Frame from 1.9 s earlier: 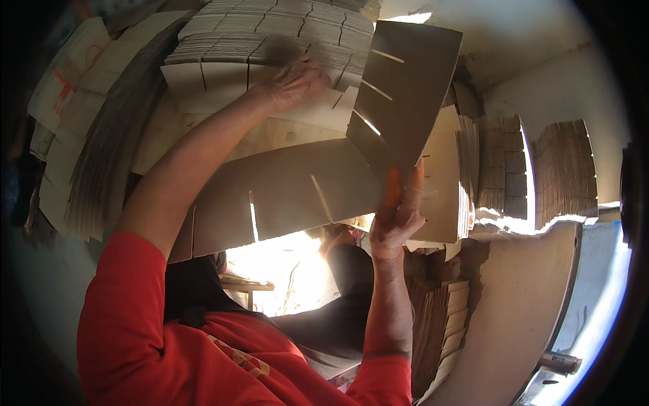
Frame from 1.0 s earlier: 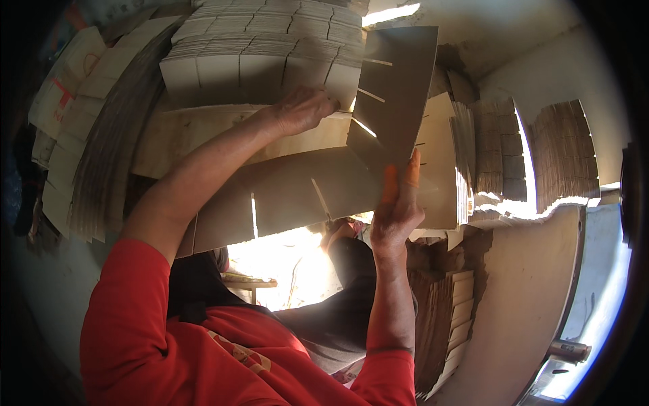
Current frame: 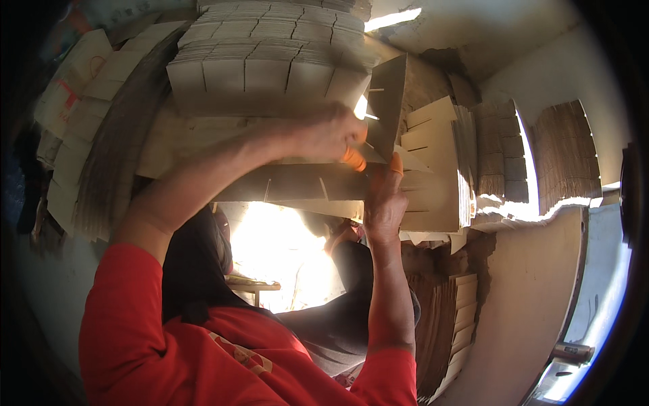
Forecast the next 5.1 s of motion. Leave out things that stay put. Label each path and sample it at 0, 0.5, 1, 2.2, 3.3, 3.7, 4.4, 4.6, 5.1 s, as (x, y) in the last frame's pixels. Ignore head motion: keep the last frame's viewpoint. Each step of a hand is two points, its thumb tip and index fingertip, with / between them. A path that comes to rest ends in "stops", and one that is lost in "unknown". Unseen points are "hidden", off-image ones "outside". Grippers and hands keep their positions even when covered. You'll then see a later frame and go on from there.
short slotted cardboard divider: (385, 110) (388, 96) (382, 91) (380, 91) (375, 109) (375, 114) (372, 100) (374, 99) (371, 119)
long slotted cardboard strip: (294, 184) (293, 189) (289, 198) (292, 203) (295, 203) (294, 202) (288, 199) (287, 206) (294, 206)
long slotted cardboard strip: (269, 154) (288, 159) (285, 164) (285, 167) (291, 172) (293, 175) (289, 184) (288, 186) (292, 179)
long slotted cardboard strip: (264, 86) (264, 86) (262, 84) (262, 88) (256, 109) (277, 140) (285, 146) (285, 149) (291, 151)
long slotted cardboard strip: hidden hidden hidden hidden (263, 82) (263, 82) (248, 82) (249, 90) (260, 98)
left hand: (347, 151)/(346, 135) (301, 69)/(308, 61) (308, 68)/(315, 63) (300, 71)/(308, 67) (323, 102)/(324, 103) (342, 131)/(342, 118) (305, 70)/(312, 63) (309, 75)/(314, 71) (327, 93)/(329, 92)
right hand: (377, 177)/(400, 152) (381, 173)/(397, 151) (380, 171)/(394, 149) (383, 166)/(402, 139) (380, 175)/(401, 147) (377, 177)/(392, 154) (380, 175)/(394, 147) (382, 181)/(395, 151) (380, 179)/(392, 157)

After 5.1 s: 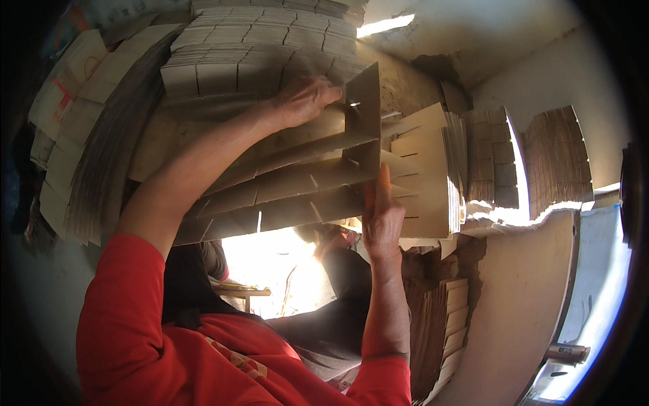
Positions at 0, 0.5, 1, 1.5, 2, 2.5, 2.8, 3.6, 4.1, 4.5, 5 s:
short slotted cardboard divider: (363, 127) (358, 133) (357, 136) (356, 148) (364, 145) (372, 157) stops
long slotted cardboard strip: (284, 186) (284, 197) (284, 200) (284, 192) (288, 177) (292, 161) (292, 161) (280, 159) (272, 159) (301, 169) (307, 167)
long slotted cardboard strip: (284, 158) (284, 165) (284, 167) (285, 165) (288, 143) (286, 126) stops
long slotted cardboard strip: (253, 105) (252, 116) (251, 114) (253, 107) (274, 117) (238, 102) stops
short slotted cardboard divider: (420, 173) (420, 173) (420, 173) (420, 173) (420, 173) (420, 173) (426, 180) (411, 146) (364, 138) (360, 137) (353, 138)
left hand: (320, 100)/(323, 100) (316, 117)/(318, 113) (309, 113)/(312, 110) (317, 122)/(314, 111) (216, 204)/(227, 177) (222, 180)/(225, 172) (239, 167)/(245, 154) (250, 148)/(245, 137) (255, 154)/(256, 138) (287, 188)/(290, 155) (286, 186)/(282, 183)
right hand: (371, 187)/(384, 165) (373, 190)/(389, 157) (378, 189)/(387, 157) (375, 185)/(375, 159) (379, 173)/(376, 151) (437, 199)/(461, 188) (445, 201)/(457, 200) (461, 178)/(476, 154) (418, 177)/(441, 139) (418, 175)/(437, 139) (409, 169)/(425, 130)

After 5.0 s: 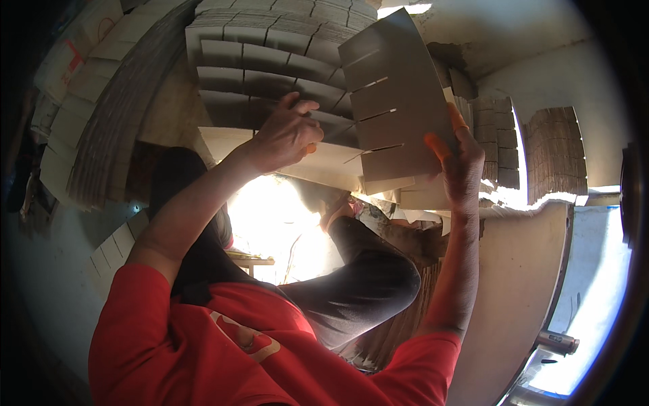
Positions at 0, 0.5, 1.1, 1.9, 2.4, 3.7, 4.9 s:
long slotted cardboard strip: (330, 132) (262, 112) (247, 111) (256, 113) (289, 120) (282, 109) (329, 126)
long slotted cardboard strip: (281, 62) (281, 62) (281, 62) (281, 62) (259, 55) (264, 60) (264, 60)
short slotted cardboard divider: (396, 99) (392, 96) (390, 98) (361, 101) (362, 101) (364, 110) (354, 122)
left hand: (309, 148)/(306, 144) (311, 143)/(306, 144) (329, 126)/(323, 115) (318, 120)/(322, 118) (313, 65)/(310, 60) (322, 144)/(320, 145) (296, 126)/(308, 102)
right hand: (431, 138)/(445, 106) (427, 138)/(444, 109) (430, 137)/(444, 104) (385, 147)/(394, 110) (387, 150)/(400, 111) (384, 155)/(396, 112) (444, 163)/(459, 154)

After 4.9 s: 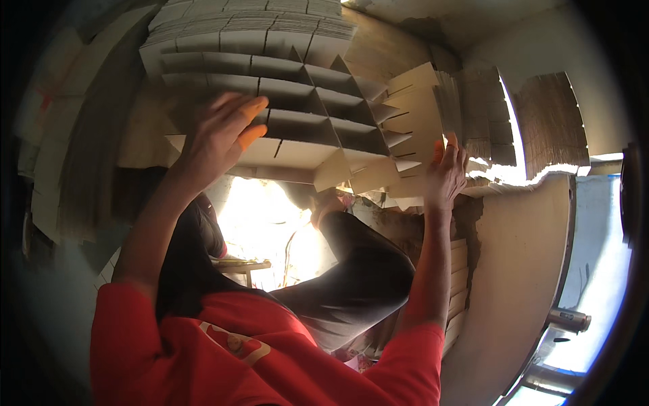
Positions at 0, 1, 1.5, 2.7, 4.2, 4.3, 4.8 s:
long slotted cardboard strip: (289, 126) (263, 125) (251, 118) (237, 107) (257, 122) (257, 122) (227, 120)
short slotted cardboard divider: (416, 127) (458, 63) (297, 73) (254, 92) (279, 175) stops
short slotted cardboard divider: hidden (373, 222) (373, 222) (373, 222) (435, 124) (465, 109) (213, 78)
left hand: (255, 131)/(262, 103) (248, 154)/(248, 130) (244, 148)/(249, 141) (246, 142)/(252, 135) (198, 134)/(192, 107) (198, 136)/(191, 108) (208, 147)/(212, 131)
right hand: (429, 146)/(445, 134) (488, 103)/(499, 89) (363, 79)/(376, 42) (281, 103)/(285, 82) (462, 142)/(463, 150) (482, 138)/(482, 141) (331, 85)/(343, 41)

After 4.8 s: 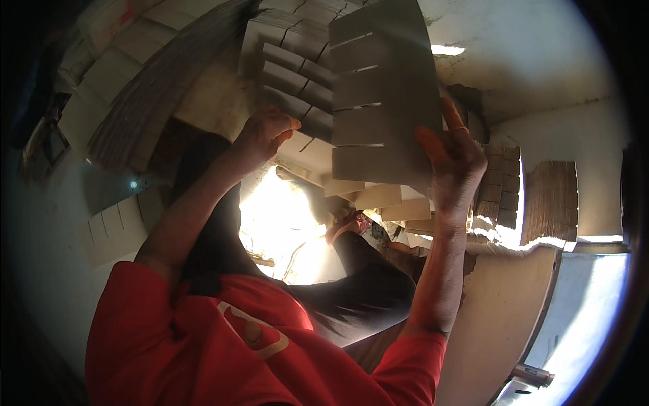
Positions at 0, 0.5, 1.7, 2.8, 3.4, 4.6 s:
short slotted cardboard divider: (406, 210) (406, 210) (406, 210) (348, 152) hidden hidden
long slotted cardboard strip: (314, 122) (297, 110) (273, 99) hidden hidden hidden
short slotted cardboard divider: (383, 99) (346, 85) (298, 86) hidden hidden hidden
left hand: (289, 137)/(298, 126) (290, 135)/(296, 129) (294, 130)/(302, 125) (311, 111)/(323, 100) (142, 51)/(140, 43) (293, 110)/(295, 97)
right hand: (424, 134)/(441, 107) (392, 112)/(406, 101) (335, 128)/(340, 85) (357, 158)/(361, 149) (373, 113)/(358, 71) (466, 204)/(474, 209)

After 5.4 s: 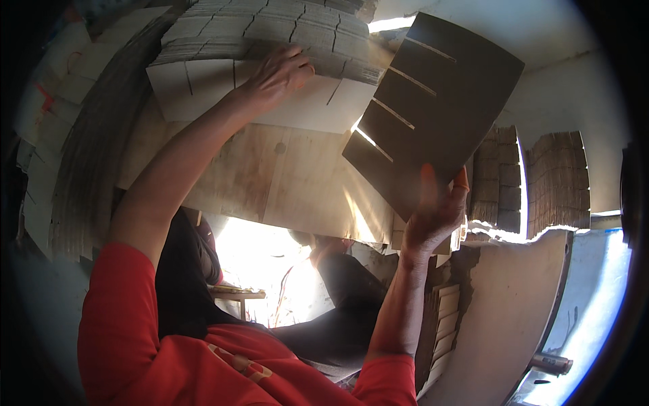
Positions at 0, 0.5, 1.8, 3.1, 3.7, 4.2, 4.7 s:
short slotted cardboard divider: (434, 114) (419, 123) (396, 98) (395, 124) (369, 122) (381, 113) (379, 116)
long slotted cardboard strip: (253, 96) (248, 119) (279, 195) (288, 203) (285, 211) (295, 216) (290, 220)
long slotted cardboard strip: hidden (257, 92) (257, 92) (253, 133) (250, 163) (285, 168) (282, 182)
left hand: (298, 79)/(303, 76) (316, 143)/(315, 143) (301, 77)/(310, 67) (348, 159)/(352, 158) (336, 182)/(340, 175) (301, 76)/(313, 65) (303, 79)/(307, 75)
right hand: (428, 169)/(450, 156) (421, 175)/(447, 155) (387, 172)/(409, 152) (384, 182)/(420, 160) (371, 185)/(407, 157) (389, 182)/(419, 155) (387, 185)/(419, 160)

